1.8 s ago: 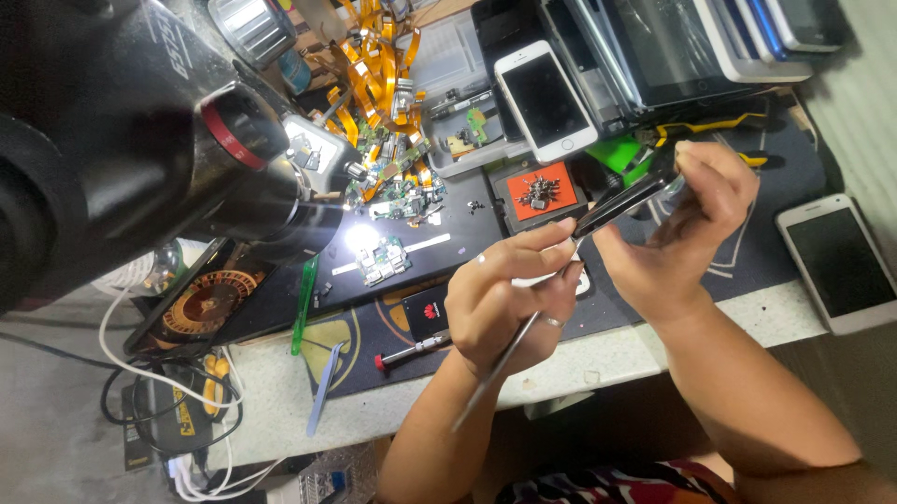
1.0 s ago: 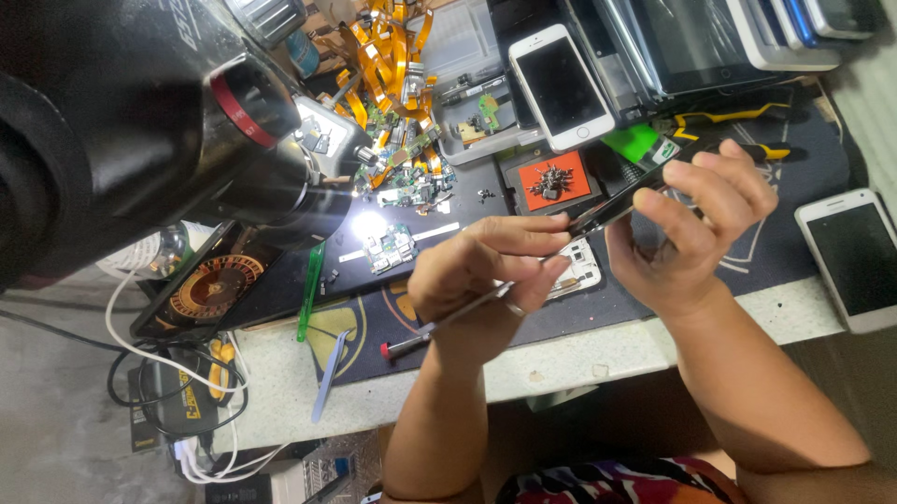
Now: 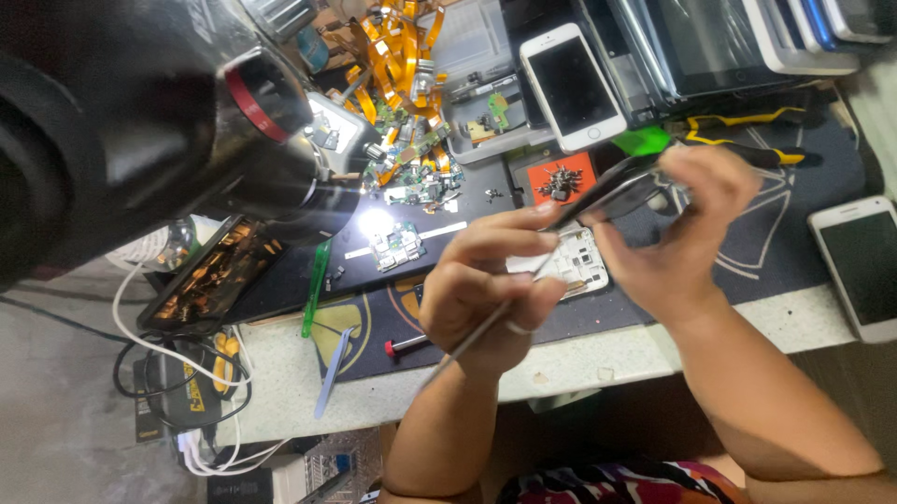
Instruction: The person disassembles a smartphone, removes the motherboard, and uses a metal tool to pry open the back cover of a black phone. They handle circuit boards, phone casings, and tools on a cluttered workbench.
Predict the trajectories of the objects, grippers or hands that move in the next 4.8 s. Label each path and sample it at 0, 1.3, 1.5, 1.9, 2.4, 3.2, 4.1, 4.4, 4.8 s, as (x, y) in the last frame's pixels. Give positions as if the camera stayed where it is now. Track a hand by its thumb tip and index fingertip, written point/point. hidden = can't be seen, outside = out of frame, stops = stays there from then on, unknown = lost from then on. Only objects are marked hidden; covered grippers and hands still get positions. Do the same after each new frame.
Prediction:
black phone body: (619, 196) (609, 165) (618, 166) (633, 162) (729, 133) (638, 154) (611, 169) (614, 172) (615, 189)
black phone back cover: (600, 189) (532, 188) (524, 185) (530, 182) (597, 301) (585, 328) stops
pale phone battery: hidden (613, 209) (626, 211) (643, 201) (725, 156) (639, 197) (556, 199) (580, 213) (494, 268)
thin metal pry tool: (474, 336) (470, 181) (456, 184) (457, 184) (547, 278) (619, 275) (490, 227) (528, 237) (454, 323)
left hand: (564, 289)/(528, 281) (528, 179)/(551, 175) (496, 178)/(525, 185) (495, 170)/(507, 209) (586, 272)/(569, 265) (615, 254)/(620, 218) (527, 192)/(531, 194) (565, 212)/(556, 201) (458, 293)/(470, 272)
right hand: (598, 210)/(672, 168) (646, 188)/(602, 161) (663, 172)/(603, 159) (666, 175)/(614, 150) (738, 144)/(720, 108) (739, 140)/(620, 138) (660, 162)/(611, 164) (606, 211)/(609, 163) (659, 181)/(608, 181)

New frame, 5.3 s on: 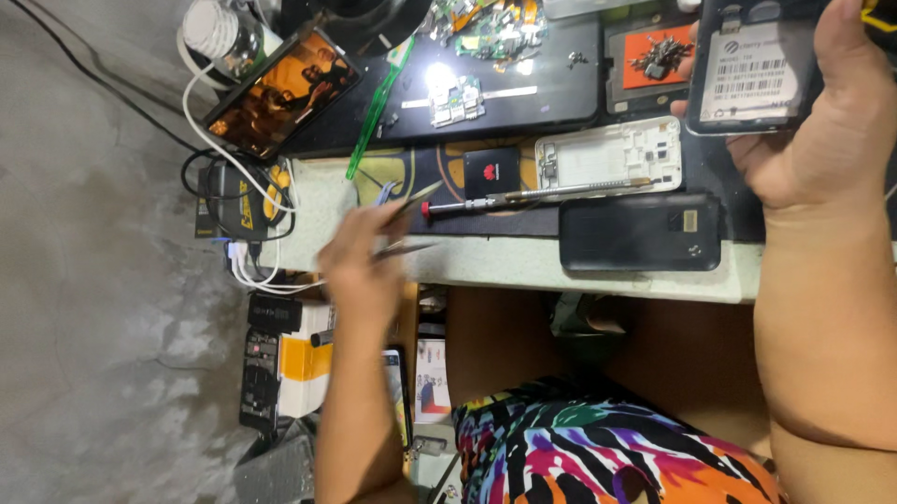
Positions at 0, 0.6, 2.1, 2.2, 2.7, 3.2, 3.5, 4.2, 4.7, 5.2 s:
black phone body: (754, 53) (769, 20) (803, 4) (754, 6) outside outside (681, 149) (662, 236) (656, 240) (658, 242)
pale phone battery: (409, 204) (503, 163) stops
thin metal pry tool: (399, 251) (542, 189) (661, 107) (655, 89) (578, 11) outside (587, 74) (625, 233) (565, 249) (589, 236)
left hand: (401, 220)/(397, 204) (529, 181)/(522, 161) (710, 123)/(687, 69) (720, 99)/(696, 59) outside outside (635, 130)/(633, 105) (620, 208)/(620, 188) (558, 209)/(562, 194) (550, 187)/(565, 169)
right hand: (849, 48)/(754, 44) outside/(750, 6) outside outside/(797, 1) (763, 44)/(786, 19) (717, 93)/(731, 72) (746, 202)/(812, 125) (684, 288)/(717, 188) (680, 305)/(704, 195) (677, 293)/(688, 217)

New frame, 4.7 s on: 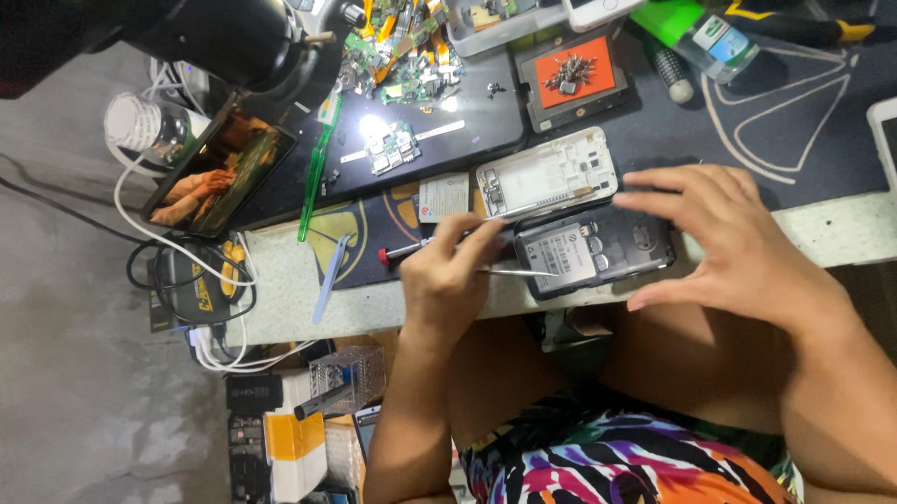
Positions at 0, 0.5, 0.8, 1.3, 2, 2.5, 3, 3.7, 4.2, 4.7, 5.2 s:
black phone body: (594, 248) (597, 249) (597, 248) (573, 223) (561, 199) (549, 177) stops
thin metal pry tool: (513, 273) (535, 256) (535, 255) (528, 255) (508, 255) (498, 281) (501, 287) (504, 290) (598, 234) (534, 222) (405, 152)
white phone back cover: (547, 174) (547, 174) (547, 174) (547, 174) (552, 184) (633, 131) (652, 133) (630, 183) (630, 179) (620, 177) (502, 84)
left hand: (498, 237)/(498, 221) (488, 216)/(498, 197) (495, 224)/(499, 211) (489, 219)/(486, 205) (475, 223)/(476, 206) (465, 259)/(472, 242) (484, 255)/(474, 238) (494, 248)/(483, 237) (562, 191)/(565, 165) (548, 185)/(536, 177) (454, 131)/(453, 141)
right hand: (632, 305)/(624, 199) (627, 293)/(617, 221) (627, 291)/(626, 227) (606, 259)/(619, 200) (606, 216)/(612, 185) (684, 146)/(687, 149) (682, 153)/(700, 146) (658, 190)/(667, 205) (659, 192)/(660, 196) (668, 183)/(681, 176) unknown

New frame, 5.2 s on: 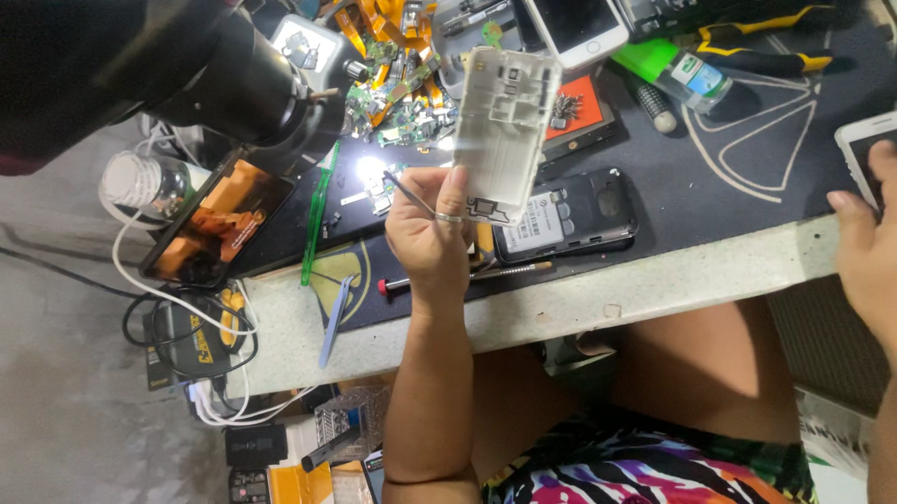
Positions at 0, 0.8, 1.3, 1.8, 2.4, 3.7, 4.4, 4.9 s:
thin metal pry tool: (412, 197) (402, 200) hidden hidden (599, 255) (582, 250) (574, 240) (451, 273)
white phone back cover: (502, 134) (510, 149) (475, 156) (455, 157) (567, 124) (586, 120) (570, 128) (544, 178)
white phone body: (845, 180) (848, 166) (594, 44) (533, 84) (556, 95) (555, 42) (560, 63) (478, 111)
left hand: (458, 176)/(456, 186) (455, 179)/(453, 189) (432, 180)/(432, 190) (419, 189)/(414, 196) (595, 209)/(548, 167) (591, 202)/(529, 150) (539, 186)/(521, 149) (491, 210)/(471, 182)

